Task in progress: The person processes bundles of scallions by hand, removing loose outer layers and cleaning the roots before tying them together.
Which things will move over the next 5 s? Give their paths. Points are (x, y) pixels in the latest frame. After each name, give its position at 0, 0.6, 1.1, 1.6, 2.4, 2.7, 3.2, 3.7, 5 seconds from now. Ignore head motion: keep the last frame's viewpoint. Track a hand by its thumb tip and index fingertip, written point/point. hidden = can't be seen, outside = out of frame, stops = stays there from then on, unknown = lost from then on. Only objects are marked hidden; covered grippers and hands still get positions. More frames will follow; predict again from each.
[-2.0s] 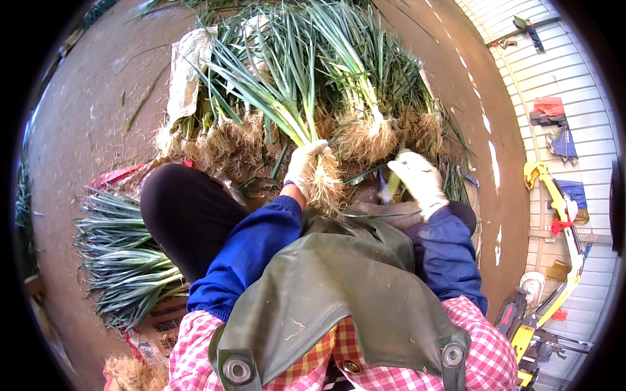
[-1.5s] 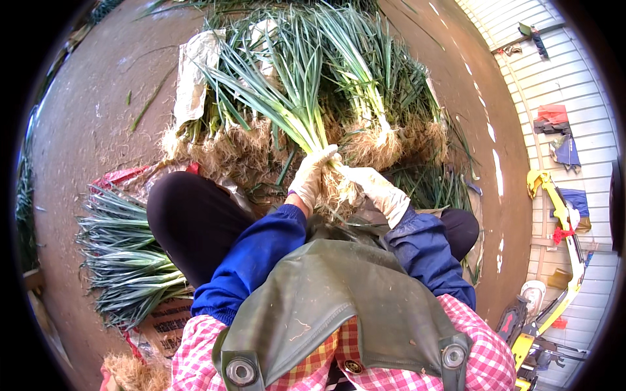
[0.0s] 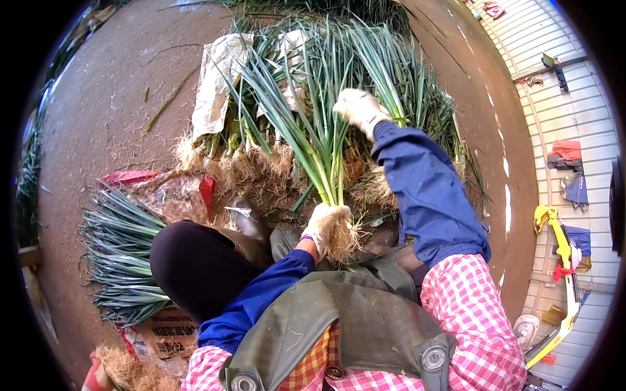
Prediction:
bunch of scallions: (319, 156) (317, 140) (316, 144) (311, 150) (317, 148) (312, 146) (323, 147) (318, 150) (323, 155)
single scallion: (392, 98) (414, 110) (427, 102) (360, 136) (350, 150) (348, 152) (351, 150) hidden hidden
single scallion: hidden hidden hidden hidden hidden hidden (388, 136) (349, 147) (366, 131)
left hand: (347, 210)/(345, 211) (344, 187)/(354, 182) (346, 192)/(352, 193) (346, 195)/(351, 191) (348, 199)/(350, 192) (346, 196)/(351, 193) (345, 196)/(354, 191) (345, 201)/(347, 197) (345, 206)/(352, 203)
right hand: (335, 106)/(341, 106) (422, 106)/(420, 112) (440, 137)/(432, 131) (356, 184)/(353, 182) (348, 183)/(355, 183) (344, 192)/(350, 192) (383, 161)/(378, 169) (346, 173)/(348, 184) (344, 152)/(340, 156)

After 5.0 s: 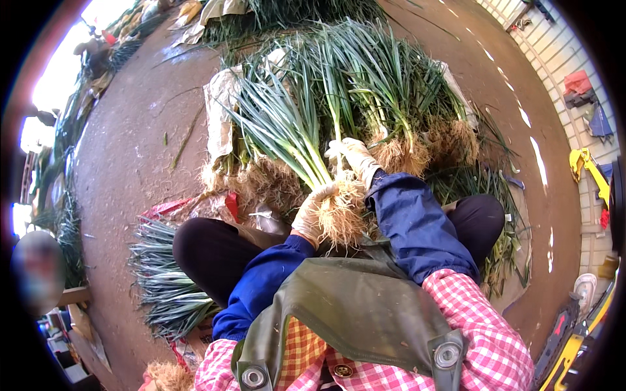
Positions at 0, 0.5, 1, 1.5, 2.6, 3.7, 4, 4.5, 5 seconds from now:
single scallion: (335, 117) (320, 129) (320, 125) (322, 120) (323, 135) (343, 138) (328, 140) (327, 137) (331, 132)
left hand: (330, 187)/(340, 183) (345, 191)/(349, 187) (344, 193)/(354, 196) (339, 193)/(347, 194) (316, 193)/(328, 190) (336, 192)/(340, 187) (332, 189)/(340, 190) stops
right hand: (327, 143)/(326, 147) (338, 165)/(330, 169) (334, 159)/(338, 166) (338, 153)/(346, 159) (330, 185)/(331, 193) (349, 185)/(348, 193) (338, 205)/(340, 208) (345, 184)/(346, 194) (337, 143)/(327, 150)

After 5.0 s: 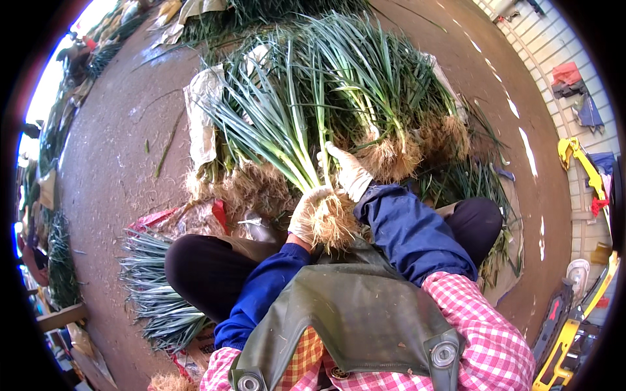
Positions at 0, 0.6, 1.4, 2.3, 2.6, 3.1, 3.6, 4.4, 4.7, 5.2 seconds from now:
single scallion: (322, 132) (328, 127) (317, 130) (319, 137) (308, 139) hidden hidden hidden hidden hidden
single scallion: hidden hidden hidden (391, 119) (391, 119) (391, 119) (382, 104) (318, 118) (321, 122) (320, 134)
loose scallion leaf: hidden hidden hidden (343, 168) (349, 175) (474, 177) hidden hidden hidden hidden
left hand: (324, 191)/(332, 191) (340, 184)/(342, 183) (338, 190)/(338, 188) (322, 188)/(332, 185) (320, 180)/(329, 174) (327, 178)/(341, 169) (317, 184)/(330, 174) (326, 185)/(336, 180) (321, 182)/(330, 176) (318, 180)/(327, 174)
right hand: (328, 143)/(317, 151) (345, 178)/(343, 177) (333, 146)/(332, 148) (335, 206)/(331, 210) (347, 213)/(351, 221) (507, 208)/(512, 199) (390, 123)/(394, 127) (327, 136)/(319, 144) (325, 141)/(322, 147) (327, 157)/(327, 160)

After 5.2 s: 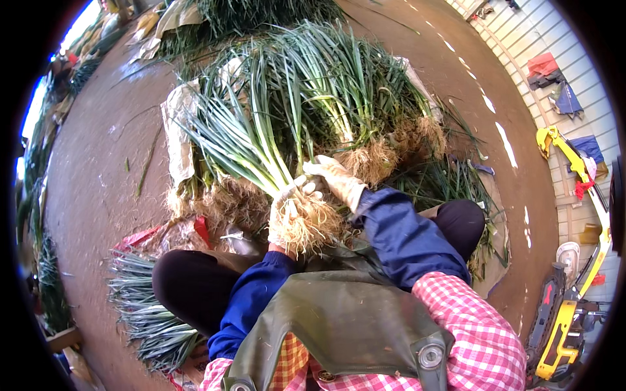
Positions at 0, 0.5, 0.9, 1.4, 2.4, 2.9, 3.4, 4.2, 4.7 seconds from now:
single scallion: (298, 142) (291, 148) (279, 146) (296, 146) (298, 152) (298, 165) (299, 173) (293, 155) (302, 151)
right hand: (306, 165)/(307, 168) (316, 165)/(311, 169) (311, 183)/(305, 187) (307, 186)/(307, 184) (324, 187)/(316, 193) (442, 172)/(448, 166) (315, 214)/(314, 218) (338, 229)/(337, 232) (317, 207)/(313, 209)

